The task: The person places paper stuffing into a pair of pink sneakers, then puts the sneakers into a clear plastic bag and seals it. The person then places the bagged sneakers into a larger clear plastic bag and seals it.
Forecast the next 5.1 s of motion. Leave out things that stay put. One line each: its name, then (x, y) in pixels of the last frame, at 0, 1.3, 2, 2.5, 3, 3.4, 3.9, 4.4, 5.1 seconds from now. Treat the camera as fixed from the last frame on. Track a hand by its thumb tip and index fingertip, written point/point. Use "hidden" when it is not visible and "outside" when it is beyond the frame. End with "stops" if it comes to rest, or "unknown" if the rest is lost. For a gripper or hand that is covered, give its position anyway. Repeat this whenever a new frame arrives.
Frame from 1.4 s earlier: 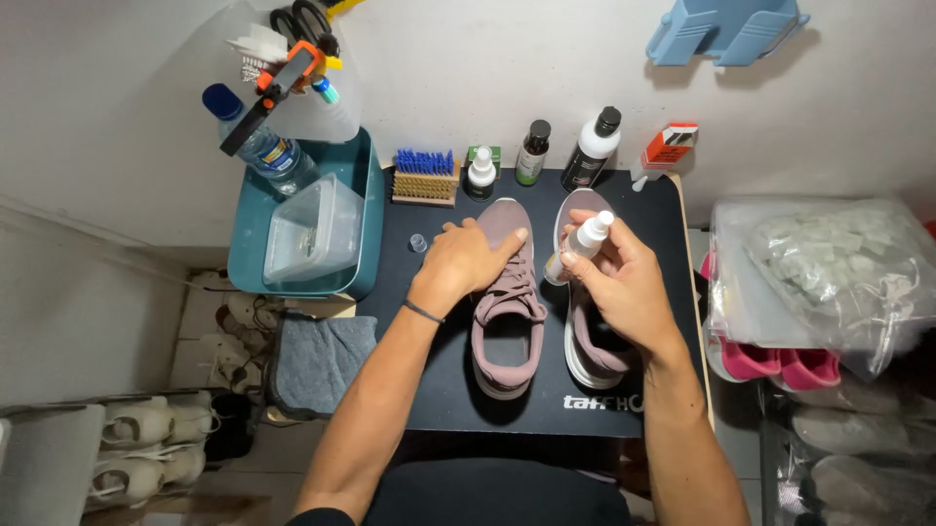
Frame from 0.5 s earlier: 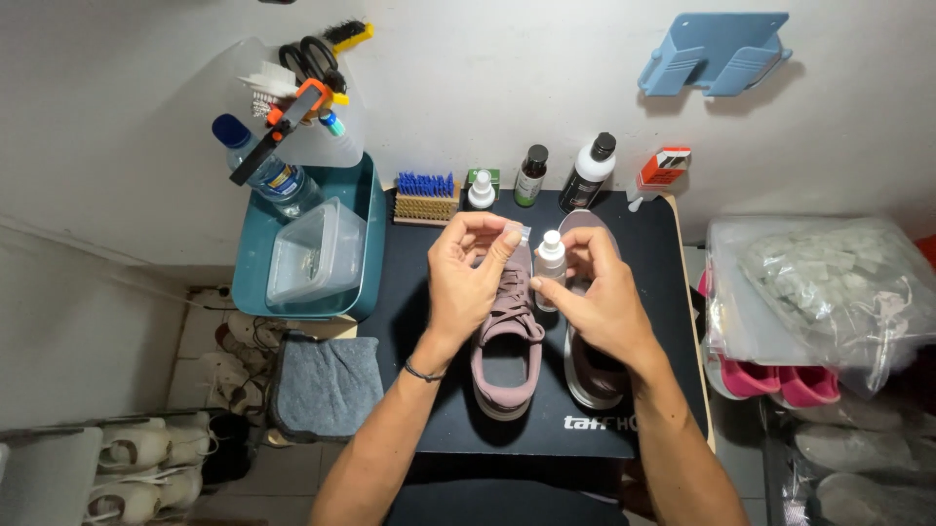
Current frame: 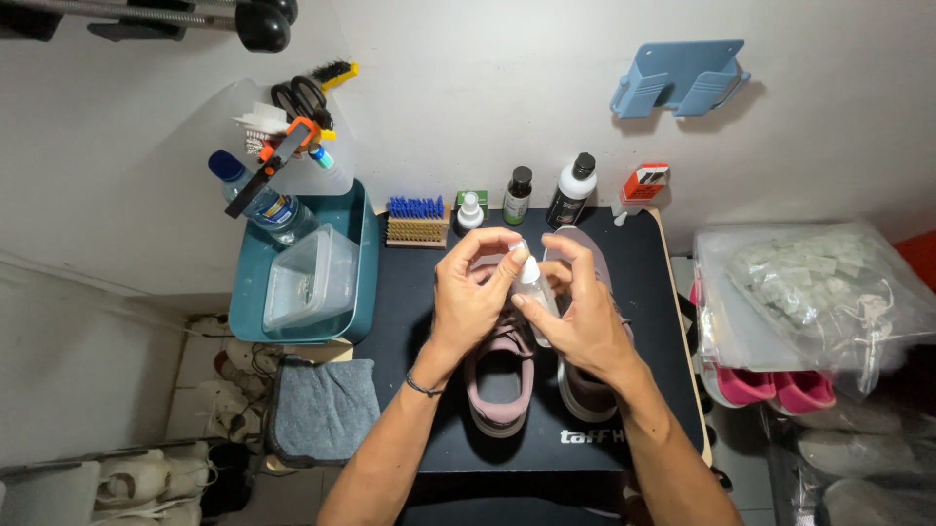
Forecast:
small clear spray bottle: (532, 295) (608, 213) (599, 207) stops
pink sneaker, left foot: (500, 358) (500, 358) (500, 358) (491, 338) (472, 339) (470, 342) (478, 338) stops
pink sneaker, right foot: (588, 333) (588, 333) (588, 333) (584, 322) (548, 326) (541, 328) (548, 329) stops
clear plastic bag of white sachets: (813, 285) (813, 285) (813, 285) (813, 285) (813, 285) (813, 285) (813, 285) (814, 280) (867, 294)
left hand: (528, 248)/(519, 238) (478, 280)/(481, 266) (503, 349)/(467, 282) (485, 357)/(468, 314) (453, 358)/(447, 322) (463, 364)/(438, 321) (756, 337)/(734, 299) (824, 315)/(779, 297) (806, 298)/(761, 285)
right hand: (521, 301)/(547, 241) (602, 213)/(622, 190) (618, 247)/(620, 242) (608, 344)/(613, 291) (577, 352)/(578, 298) (564, 354)/(569, 306) (772, 310)/(779, 295) (889, 286)/(891, 306) outside

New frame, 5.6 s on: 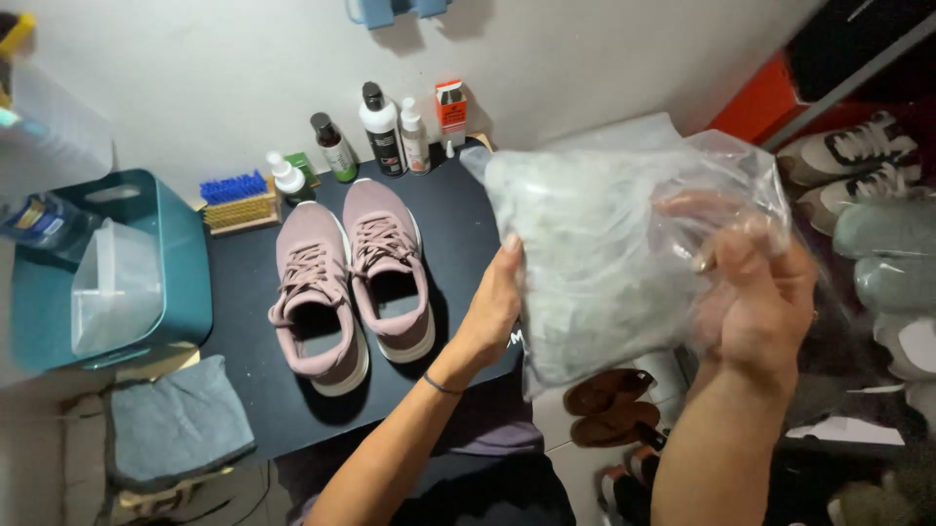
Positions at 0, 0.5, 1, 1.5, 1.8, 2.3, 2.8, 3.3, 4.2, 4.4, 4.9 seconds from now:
clear plastic bag of white sachets: (607, 263) (447, 460) (366, 513) (379, 473) (378, 470) (357, 474) (363, 467) (361, 463) (359, 466) (362, 461) (363, 460)
left hand: (512, 237)/(550, 221) (288, 435)/(396, 467) (331, 490)/(360, 444) (287, 470)/(306, 441) (270, 441)/(271, 434) (185, 395)/(185, 382) (306, 352)/(305, 370) (320, 310)/(321, 332) (358, 397)/(340, 388) (355, 359)/(336, 357) (373, 363)/(329, 356)
right hand: (732, 242)/(709, 276) outside outside (419, 416)/(406, 393) (441, 396)/(444, 396) (438, 304)/(457, 363) (430, 260)/(439, 314) (347, 341)/(340, 345) (359, 426)/(361, 420) (358, 425)/(368, 420) (388, 367)/(383, 373)

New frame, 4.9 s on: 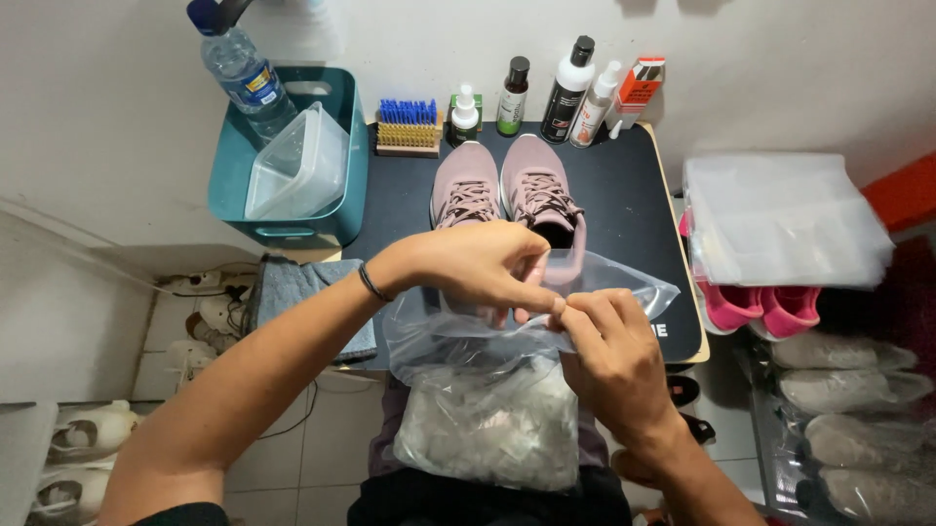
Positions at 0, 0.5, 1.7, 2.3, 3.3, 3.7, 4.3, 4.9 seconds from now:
clear plastic bag of white sachets: (490, 406) (492, 402) (495, 401) (492, 408) (492, 413) (491, 416) (493, 416) (487, 425)
left hand: (560, 304)/(519, 287) (536, 318)/(536, 303) (555, 308)/(535, 313) (540, 286)/(533, 276) (553, 299)/(553, 269) (480, 333)/(471, 336) (466, 314)/(466, 326) (470, 315)/(483, 347)
right hand: (565, 313)/(560, 318) (558, 308)/(549, 315) (553, 320)/(552, 321) (551, 363)/(570, 343) (549, 368)/(565, 370) (560, 367)/(580, 353) (576, 333)/(592, 309) (528, 310)/(572, 330)

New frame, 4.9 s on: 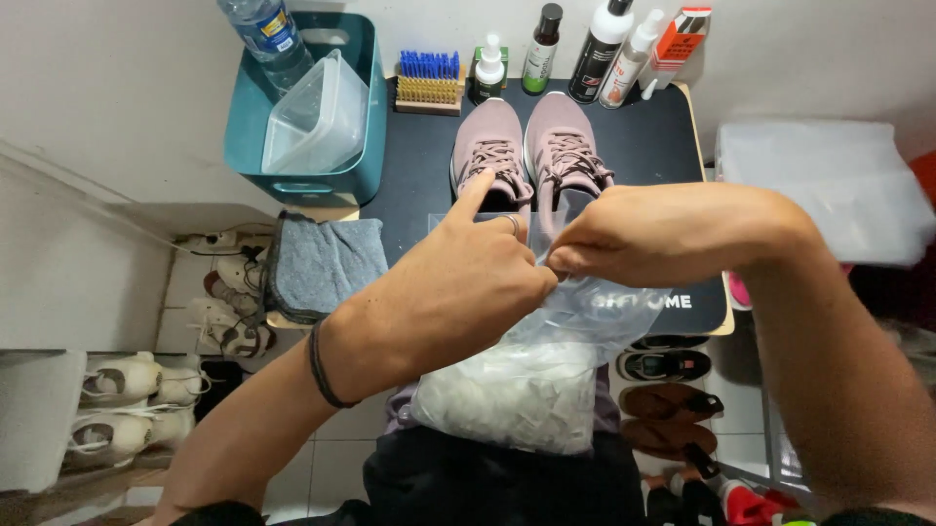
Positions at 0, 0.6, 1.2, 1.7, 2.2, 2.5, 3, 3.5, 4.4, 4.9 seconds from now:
clear plastic bag of white sachets: (509, 383) (538, 408) (506, 383) (506, 395) (503, 401) (503, 403) (504, 408) (503, 398) (505, 386) (508, 377)
left hand: (495, 272)/(507, 305) (527, 343)/(530, 371) (520, 324)/(507, 194) (465, 295)/(479, 290) (478, 322)/(532, 337) (478, 323)/(532, 334) (478, 335)/(528, 338) (489, 369)/(525, 314) (488, 333)/(512, 325) (472, 306)/(501, 288)
right hand: (555, 269)/(599, 291) (563, 343)/(574, 335) (533, 353)/(541, 351) (530, 369)/(540, 370) (510, 413)/(534, 402) (518, 409)/(533, 399) (521, 405)/(536, 404) (514, 386)/(529, 394) (542, 337)/(542, 328) (568, 310)/(552, 299)

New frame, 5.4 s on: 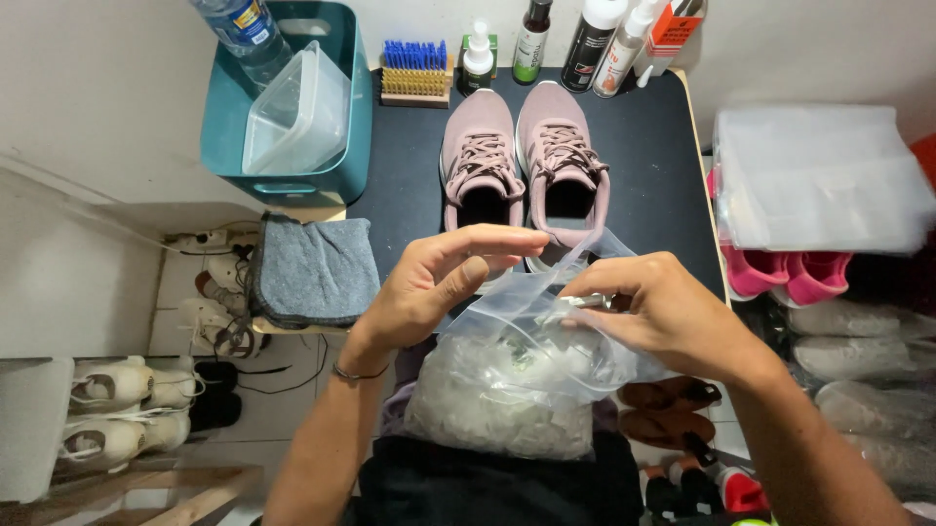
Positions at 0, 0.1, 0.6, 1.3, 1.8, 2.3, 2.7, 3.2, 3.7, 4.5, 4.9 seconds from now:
clear plastic bag of white sachets: (505, 383) (504, 385) (502, 383) (539, 391) stops
handful of white paper sachets: (585, 302) (585, 297) (578, 279) (624, 225) (534, 216) (529, 242) (528, 242) (536, 248) (539, 254) (547, 257) (547, 259)
white paper sachet: hidden hidden hidden hidden hidden hidden hidden hidden hidden (557, 224) (564, 205)
left hand: (489, 266)/(534, 240) (491, 252)/(540, 221) (535, 200)/(600, 201) (537, 196)/(617, 225) (483, 189)/(579, 195) (513, 194)/(568, 194) (513, 201)/(555, 210) (516, 210)/(559, 226) (521, 215)/(562, 221) (524, 207)/(575, 220) (522, 215)/(571, 221)
right hand: (561, 325)/(555, 314) (565, 318)/(555, 305) (574, 294)/(563, 283) (629, 221)/(614, 206) (533, 213)/(526, 199) (541, 229)/(509, 216) (558, 195)/(531, 194) (578, 173)/(568, 182) (590, 167)/(587, 168) (561, 228)/(554, 214) (576, 209)/(562, 191)

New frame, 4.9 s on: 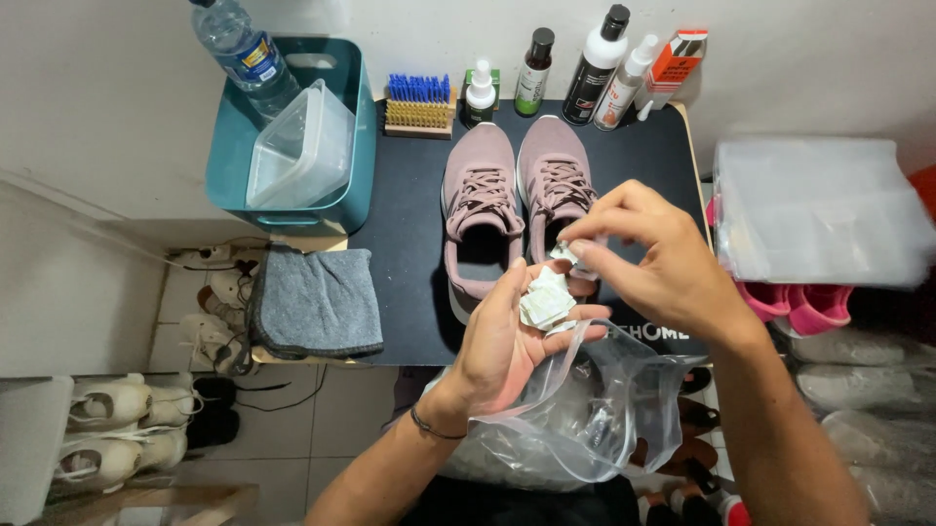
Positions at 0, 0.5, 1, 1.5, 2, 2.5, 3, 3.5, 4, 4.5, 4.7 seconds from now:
handful of white paper sachets: (547, 302) (541, 301) (546, 302) (506, 302) (468, 307) (430, 300) (428, 310) (423, 286) (418, 267) (428, 246) (421, 245)
white paper sachet: hidden (546, 289) (560, 252) (560, 256) (560, 256) (560, 256) (560, 256) (560, 256) (560, 256) (560, 256) hidden
white paper sachet: hidden hidden hidden (519, 292) (474, 246) (479, 340) (493, 329) (504, 321) (510, 324) (503, 294) (513, 247)
left hand: (522, 260)/(571, 264) (524, 260)/(568, 259) (529, 269)/(554, 268) (490, 263)/(521, 264) (447, 282)/(475, 276) (411, 284)/(436, 278) (417, 276)/(437, 282) (413, 274)/(437, 260) (447, 245)/(447, 251) (469, 231)/(451, 250) (447, 216)/(449, 245)
right hand: (577, 257)/(563, 239) (553, 289)/(541, 282) (574, 249)/(566, 235) (518, 293)/(508, 267) (495, 241)/(487, 230) (511, 349)/(510, 358) (494, 356)/(490, 345) (514, 351)/(519, 348) (517, 343)/(524, 329) (512, 310)/(511, 304) (517, 258)/(511, 250)

